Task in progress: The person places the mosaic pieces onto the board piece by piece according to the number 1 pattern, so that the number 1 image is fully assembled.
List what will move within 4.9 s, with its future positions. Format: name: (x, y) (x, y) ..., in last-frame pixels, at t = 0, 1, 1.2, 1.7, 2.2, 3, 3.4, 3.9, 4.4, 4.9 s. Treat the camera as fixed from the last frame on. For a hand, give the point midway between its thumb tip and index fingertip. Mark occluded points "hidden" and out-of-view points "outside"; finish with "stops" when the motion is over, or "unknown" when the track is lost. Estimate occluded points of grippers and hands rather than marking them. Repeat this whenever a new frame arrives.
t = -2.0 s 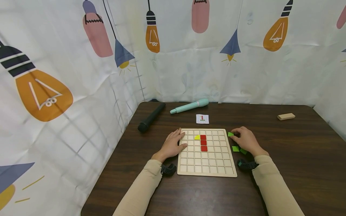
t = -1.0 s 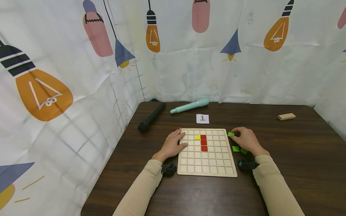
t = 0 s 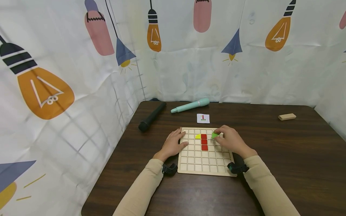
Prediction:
green square mosaic tile: (215, 136) (201, 146) (200, 147) (199, 151) stops
right hand: (210, 137) (195, 148) (194, 149) (194, 154) (193, 155) (194, 154) (205, 146) (217, 141) (226, 142) (231, 147)

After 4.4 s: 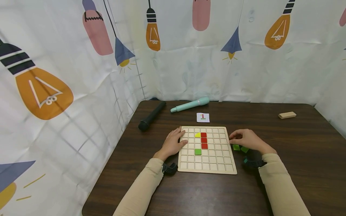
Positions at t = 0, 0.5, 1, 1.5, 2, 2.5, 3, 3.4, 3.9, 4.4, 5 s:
green square mosaic tile: (236, 148) (236, 148) (236, 148) (236, 147) (235, 146) (230, 142) (215, 146) (209, 149) (205, 152) stops
right hand: (226, 141) (231, 146) (231, 146) (232, 148) (231, 147) (226, 145) (211, 148) (204, 152) (201, 154) stops

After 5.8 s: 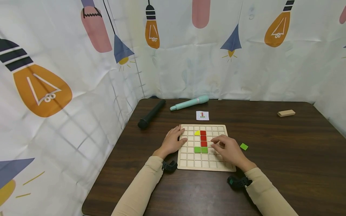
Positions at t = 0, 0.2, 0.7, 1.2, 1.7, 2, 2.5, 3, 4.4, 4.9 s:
green square mosaic tile: (244, 146) (244, 146) (244, 146) (244, 146) (244, 146) (243, 146) (243, 144) (237, 141) (212, 149) (211, 149)
right hand: (207, 145) (214, 142) (230, 139) (239, 141) (242, 146) (239, 146) (239, 145) (232, 143) (207, 151) (206, 152)

